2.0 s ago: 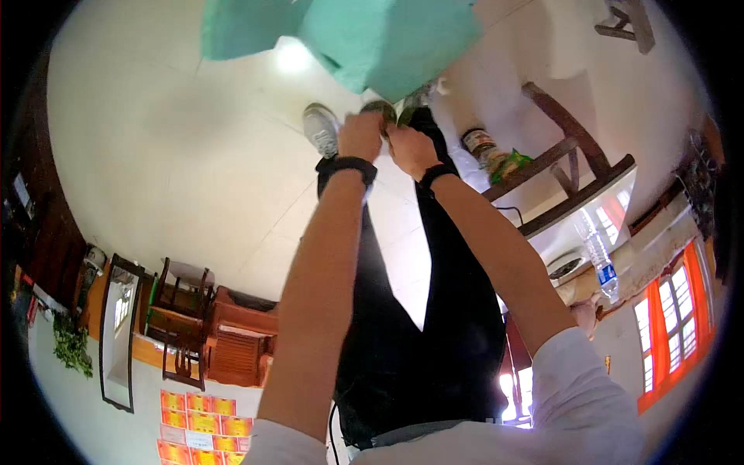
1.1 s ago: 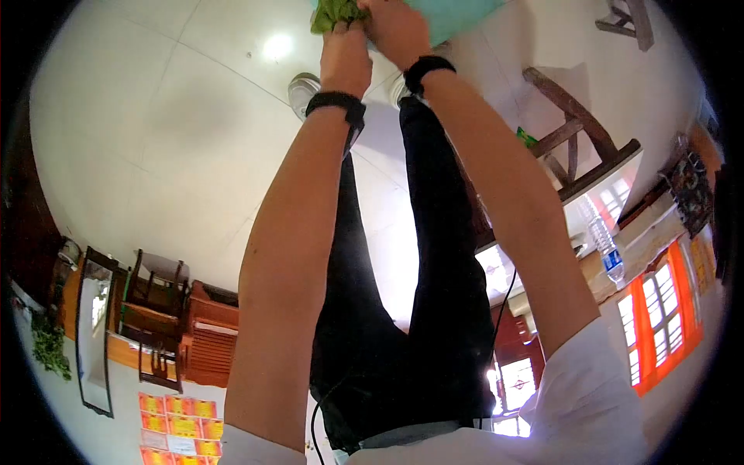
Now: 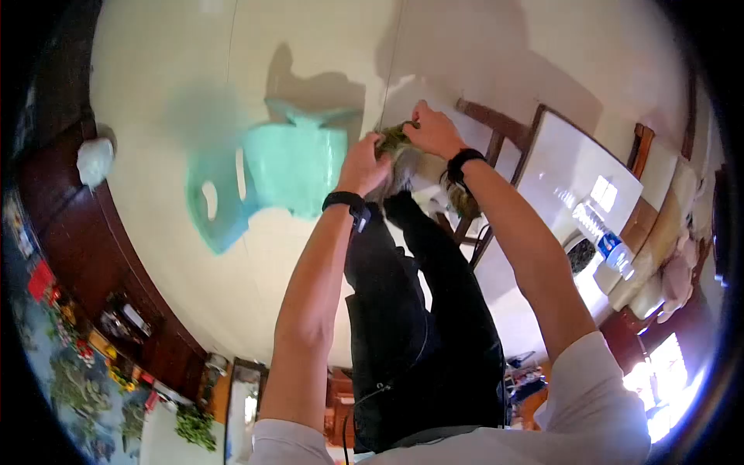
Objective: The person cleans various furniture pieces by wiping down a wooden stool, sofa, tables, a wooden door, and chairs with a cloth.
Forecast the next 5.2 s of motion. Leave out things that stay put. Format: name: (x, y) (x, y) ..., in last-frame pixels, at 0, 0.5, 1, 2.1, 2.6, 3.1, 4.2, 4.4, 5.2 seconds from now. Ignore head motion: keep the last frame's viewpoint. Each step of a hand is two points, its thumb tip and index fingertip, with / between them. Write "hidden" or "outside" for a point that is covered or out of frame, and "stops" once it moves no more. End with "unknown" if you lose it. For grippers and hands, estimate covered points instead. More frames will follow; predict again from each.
green cloth: (395, 137) (436, 30) outside outside outside outside hidden hidden hidden
left hand: (387, 154)/(379, 142) (412, 12)/(396, 19) outside outside outside outside unknown
right hand: (404, 126)/(416, 115) (439, 19)/(444, 21) outside outside outside outside unknown

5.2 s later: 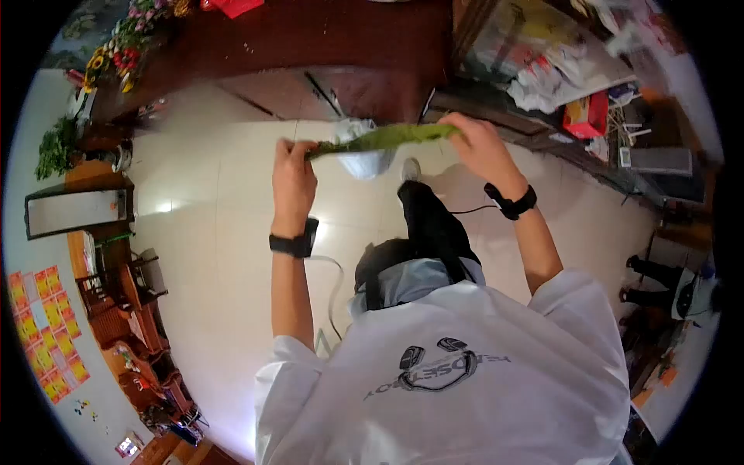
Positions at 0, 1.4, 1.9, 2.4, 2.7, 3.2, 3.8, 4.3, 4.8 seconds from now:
green cloth: (384, 138) (242, 37) (309, 51) (399, 69) (371, 51) (262, 41) (387, 50) (419, 60) (259, 32)
left hand: (302, 161)/(311, 143) (251, 51)/(242, 41) (342, 81)/(317, 66) (412, 102)/(415, 75) (357, 59)/(360, 41) (260, 55)/(251, 47) (394, 66)/(390, 49) (416, 67)/(425, 60) (249, 58)/(242, 44)
right hand: (452, 136)/(443, 124) (243, 43)/(255, 23) (315, 59)/(315, 47) (415, 82)/(435, 67) (372, 67)/(407, 54) (263, 53)/(273, 34) (395, 67)/(409, 55) (422, 75)/(435, 67) (242, 49)/(253, 36)

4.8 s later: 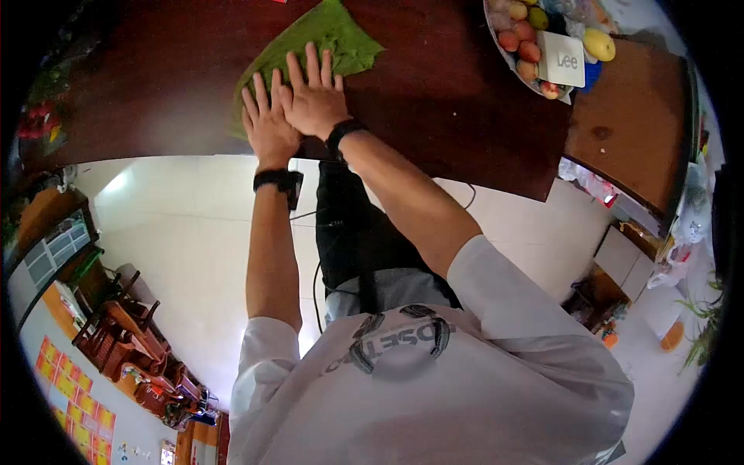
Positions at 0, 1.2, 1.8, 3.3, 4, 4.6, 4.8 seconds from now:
green cloth: (312, 49) (453, 57) (340, 94) (350, 89) (508, 111) (509, 156) (473, 117)
left hand: (292, 101)/(276, 70) (443, 70)/(446, 46) (388, 142)/(363, 102) (338, 145)/(334, 110) (516, 141)/(527, 116) (503, 191)/(514, 173) (464, 149)/(471, 124)
right hand: (281, 87)/(294, 53) (464, 87)/(497, 71) (368, 104)/(366, 74) (338, 111)/(372, 71) (525, 116)/(542, 105) (514, 172)/(536, 171) (466, 123)/(504, 126)

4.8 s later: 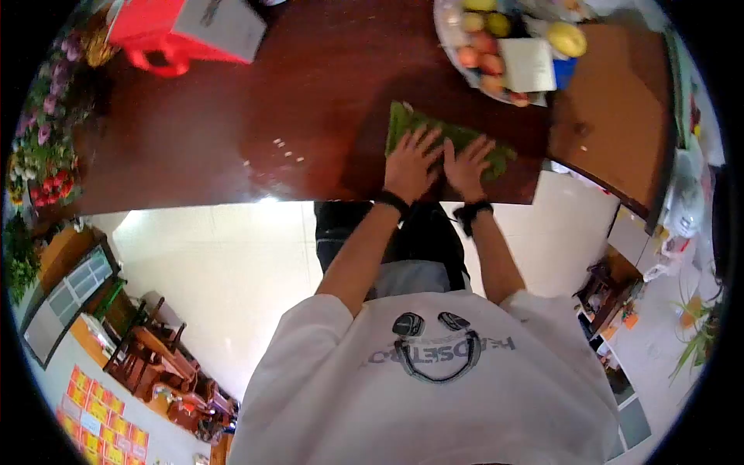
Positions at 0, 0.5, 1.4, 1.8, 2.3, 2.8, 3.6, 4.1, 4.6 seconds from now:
green cloth: (448, 136) (231, 146) (327, 131) (191, 110) (251, 126) (211, 156) (175, 89) (202, 211) (164, 258)
left hand: (439, 171)/(444, 145) (259, 178)/(233, 159) (305, 156)/(320, 134) (190, 149)/(188, 119) (231, 155)/(244, 135) (204, 199)/(210, 169) (187, 134)/(180, 98) (202, 231)/(209, 220) (147, 251)/(149, 236)
right hand: (442, 143)/(481, 137) (224, 166)/(230, 126) (316, 125)/(365, 127) (179, 126)/(204, 100) (234, 133)/(276, 120) (199, 174)/(224, 151) (165, 105)/(184, 73) (208, 224)/(217, 213) (180, 268)/(187, 253)

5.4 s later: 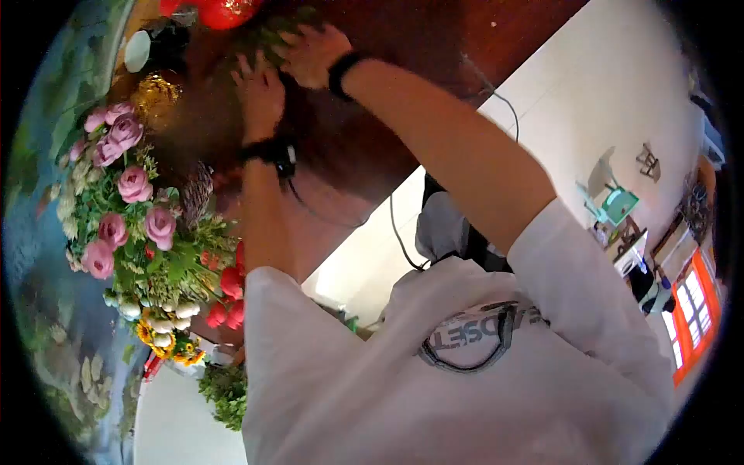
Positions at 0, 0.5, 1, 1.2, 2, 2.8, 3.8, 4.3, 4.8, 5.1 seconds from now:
green cloth: (270, 37) (262, 51) (376, 162) (377, 161) hidden (530, 176) (554, 363) (508, 378) (507, 393) (497, 393)
left hand: (271, 78)/(265, 57) (287, 69)/(273, 48) (404, 183)/(380, 163) (402, 177)/(379, 159) (249, 66)/(219, 63) (507, 184)/(504, 175) (556, 365)/(560, 362) (518, 377)/(517, 376) (515, 392)/(513, 391) (502, 391)/(504, 389)
right hand: (294, 75)/(278, 52) (294, 61)/(277, 41) (417, 183)/(396, 154) (418, 189)/(397, 156) (261, 73)/(249, 60) (520, 199)/(527, 179) (551, 361)/(551, 362) (500, 379)/(501, 378) (492, 398)/(497, 398) (485, 399)/(490, 397)

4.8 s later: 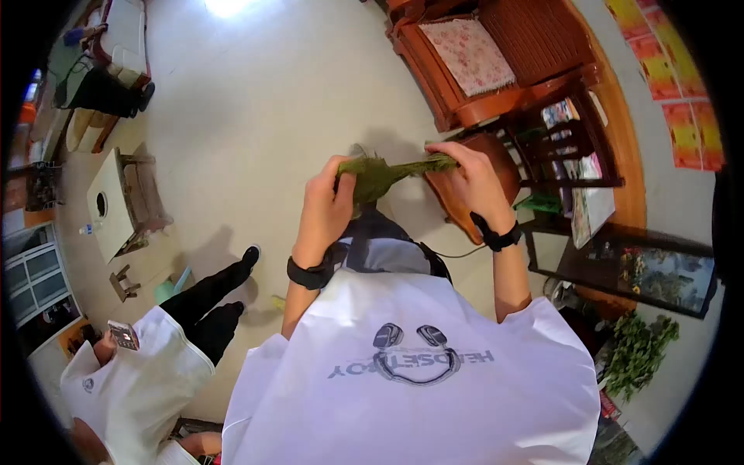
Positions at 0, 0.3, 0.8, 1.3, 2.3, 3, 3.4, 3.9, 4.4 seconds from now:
green cloth: (386, 174) (419, 50) outside outside outside outside (413, 8) outside outside
left hand: (350, 171)/(356, 165) (396, 48)/(386, 44) outside (413, 4)/outside (468, 4)/outside (434, 4)/outside (403, 25)/(397, 18) outside outside
right hand: (452, 167)/(434, 147) (470, 52)/(447, 40) outside outside outside outside (398, 7)/outside outside outside

